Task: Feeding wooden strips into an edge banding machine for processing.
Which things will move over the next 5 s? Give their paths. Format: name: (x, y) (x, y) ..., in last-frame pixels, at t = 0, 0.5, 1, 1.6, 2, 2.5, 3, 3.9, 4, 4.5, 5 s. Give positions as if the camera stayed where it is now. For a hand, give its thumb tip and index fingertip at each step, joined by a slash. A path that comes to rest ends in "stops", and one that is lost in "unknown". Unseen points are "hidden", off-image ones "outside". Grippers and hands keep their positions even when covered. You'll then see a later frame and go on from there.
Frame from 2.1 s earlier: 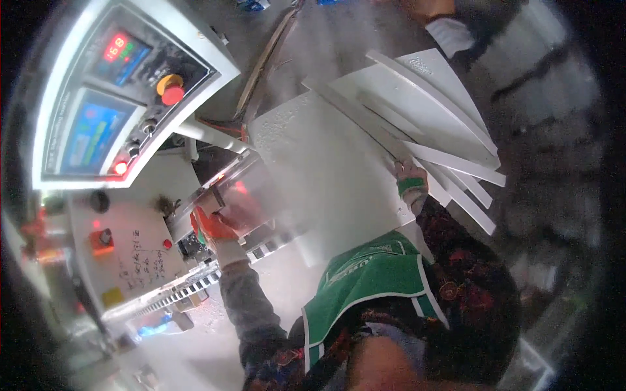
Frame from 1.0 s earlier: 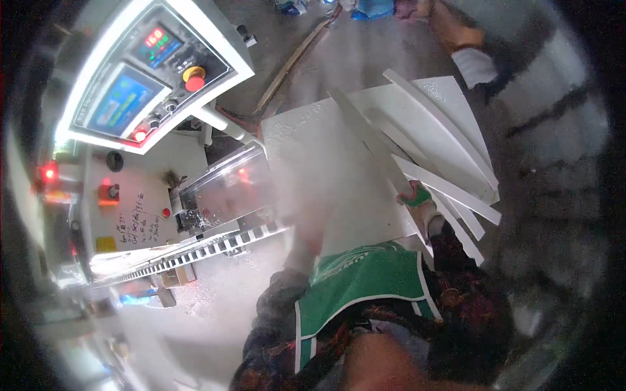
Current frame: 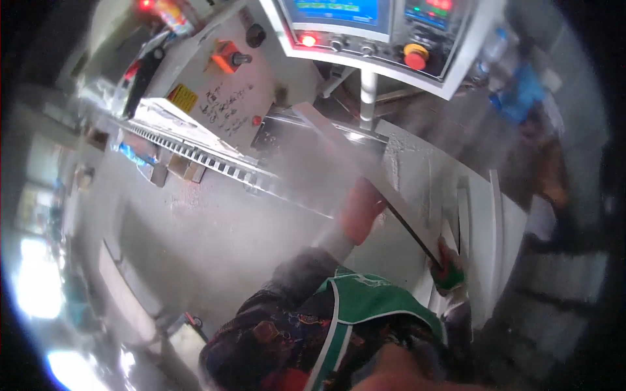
white wooden strip: (372, 174) (367, 162) (373, 156) (365, 153) (363, 152) (353, 148) (360, 151) (359, 151) (353, 149) (337, 141) (324, 137)
left hand: (381, 199)/(383, 186) (332, 164)/(334, 157) (359, 160)/(344, 151) (338, 153)/(333, 144) (336, 153)/(333, 146) (326, 154)/(330, 149) (346, 155)/(335, 146) (315, 146)/(315, 141) (312, 136)/(310, 134) (329, 147)/(322, 139) (299, 140)/(298, 135)
right hand: (433, 264)/(441, 240) (436, 204)/(435, 178) (438, 191)/(441, 172) (424, 190)/(423, 170) (427, 189)/(423, 175) (428, 188)/(426, 175) (428, 185)/(424, 173) (410, 181)/(405, 169) (399, 178)/(393, 166) (362, 164)/(359, 154) (382, 169)/(379, 162)

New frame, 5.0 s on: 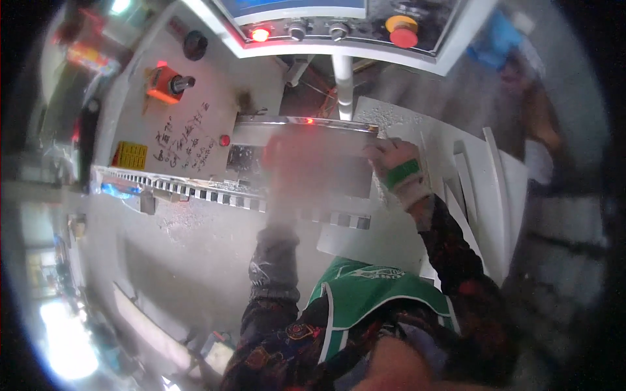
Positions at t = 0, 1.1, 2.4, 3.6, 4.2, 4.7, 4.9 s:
white wooden strip: hidden (453, 250) (409, 201) (346, 154) (350, 142) stops
left hand: (277, 148)/(274, 140) (299, 232)/(303, 220) (410, 217)/(421, 208) (343, 171)/(329, 158) (345, 154)/(334, 144) (344, 157)/(323, 145) (342, 155)/(325, 144)
right hand: (374, 158)/(369, 152) (317, 153)/(314, 144) (446, 279)/(439, 266) (423, 188)/(421, 157) (442, 162)/(439, 147) (434, 168)/(431, 148) (434, 169)/(431, 149)

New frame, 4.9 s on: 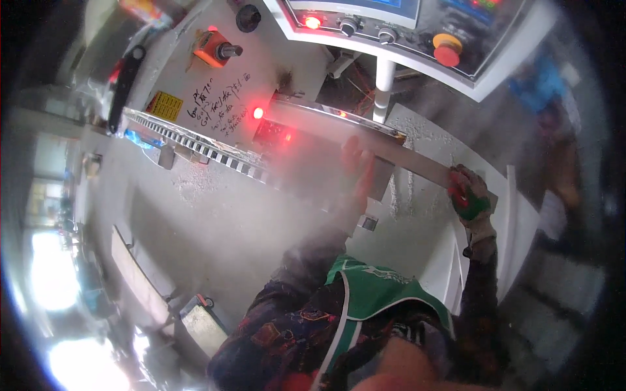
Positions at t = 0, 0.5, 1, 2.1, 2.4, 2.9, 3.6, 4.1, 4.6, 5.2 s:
white wooden strip: (379, 147) (380, 148) (380, 147) (373, 144) (361, 137) (345, 131) (349, 134) (315, 122) (296, 119) (287, 115)
white wooden strip: (472, 280) (472, 280) (472, 280) (472, 280) (472, 280) (472, 280) (472, 280) (466, 278) (467, 280) (467, 264)
left hand: (367, 155)/(354, 141) (370, 157)/(355, 139) (369, 156)/(357, 141) (347, 152)/(337, 138) (327, 134)/(315, 122) (353, 143)/(342, 135) (361, 153)/(359, 142) (317, 135)/(310, 121) (298, 112)/(307, 114) (318, 141)/(325, 130)
right hand: (452, 193)/(453, 172) (452, 193)/(454, 173) (453, 193)/(453, 174) (440, 183)/(440, 171) (412, 170)/(411, 160) (380, 156)/(376, 147) (375, 159)/(373, 150) (461, 278)/(471, 273) (462, 277)/(464, 276) (461, 269)/(472, 263)

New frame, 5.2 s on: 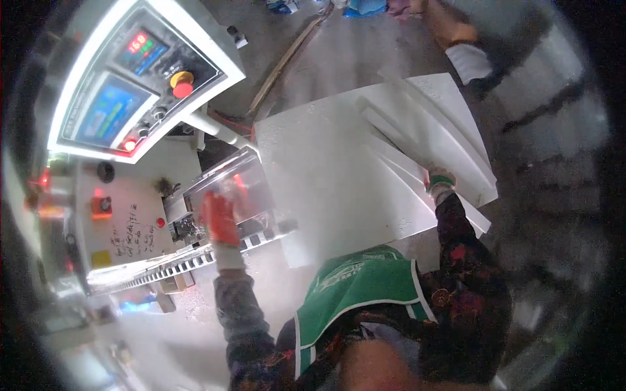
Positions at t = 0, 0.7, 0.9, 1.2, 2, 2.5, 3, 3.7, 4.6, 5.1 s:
white wooden strip: (421, 172) (356, 197) (329, 197) (329, 197) (262, 203) (216, 199) (220, 181) (210, 181) stops
left hand: (209, 206)/(210, 194) (368, 205)/(371, 201) (354, 217)/(357, 210) (355, 224)/(358, 218) (295, 196)/(304, 178) (241, 216)/(237, 210) (253, 182)/(236, 183) (229, 192)/(217, 193) stops
right hand: (426, 179)/(431, 165) (385, 217)/(389, 199) (375, 220)/(377, 207) (385, 225)/(385, 217) (390, 212)/(384, 180) (326, 167)/(309, 142) (325, 146)/(309, 129) (327, 145)/(310, 130) (332, 140)/(318, 132) (331, 140)/(317, 131)

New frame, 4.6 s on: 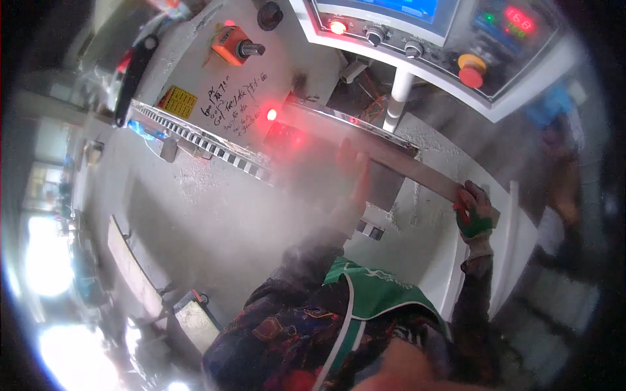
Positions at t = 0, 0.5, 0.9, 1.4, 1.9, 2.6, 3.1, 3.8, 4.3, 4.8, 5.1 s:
white wooden strip: (389, 156) (389, 156) (389, 155) (364, 144) (357, 140) (334, 128) (334, 128) (312, 114) (293, 106) hidden hidden
white wooden strip: (476, 279) (476, 279) (476, 279) (476, 279) (476, 279) (476, 279) (471, 272) (447, 260) (438, 259) (439, 240) (378, 236)
left hand: (361, 155)/(348, 141) (360, 157)/(346, 141) (353, 150)/(340, 136) (319, 133)/(310, 123) (352, 162)/(349, 142) (358, 157)/(359, 155) (327, 134)/(336, 132) (303, 107)/(318, 115) (309, 115)/(306, 104) (398, 222)/(405, 201) (388, 211)/(399, 210)
right hand: (461, 206)/(461, 191) (459, 205)/(461, 191) (453, 202)/(455, 186) (424, 181)/(424, 169) (393, 168)/(393, 160) (384, 164)/(385, 162) (447, 285)/(468, 284) (432, 267)/(451, 266) (436, 269)/(438, 271) (440, 287)/(445, 288) (410, 279)/(420, 269)

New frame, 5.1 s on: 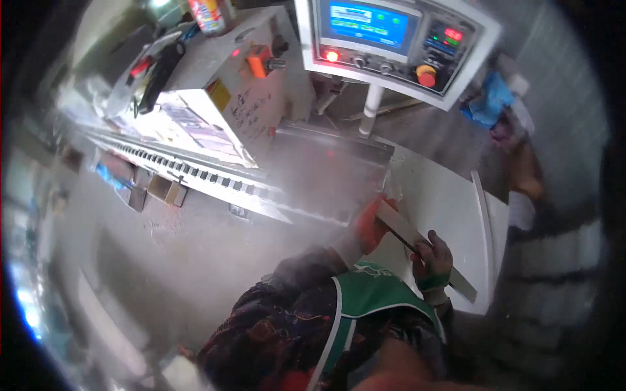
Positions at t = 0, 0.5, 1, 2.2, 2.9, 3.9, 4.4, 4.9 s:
white wooden strip: (384, 211) (375, 181) (372, 166) (371, 155) (372, 156) (370, 156) (367, 154) (346, 147)
left hand: (382, 199)/(389, 200) (338, 183)/(340, 177) (358, 169)/(343, 159) (347, 159)/(333, 154) (345, 162)/(335, 155) (341, 166)/(333, 161) (336, 162)/(325, 154) (287, 141)/(290, 141)
right hand: (415, 255)/(422, 242) (420, 214)/(425, 190) (416, 195)/(417, 168) (423, 188)/(422, 173) (423, 186)/(423, 175) (423, 188)/(423, 174) (420, 184)/(419, 174) (378, 176)/(375, 168)

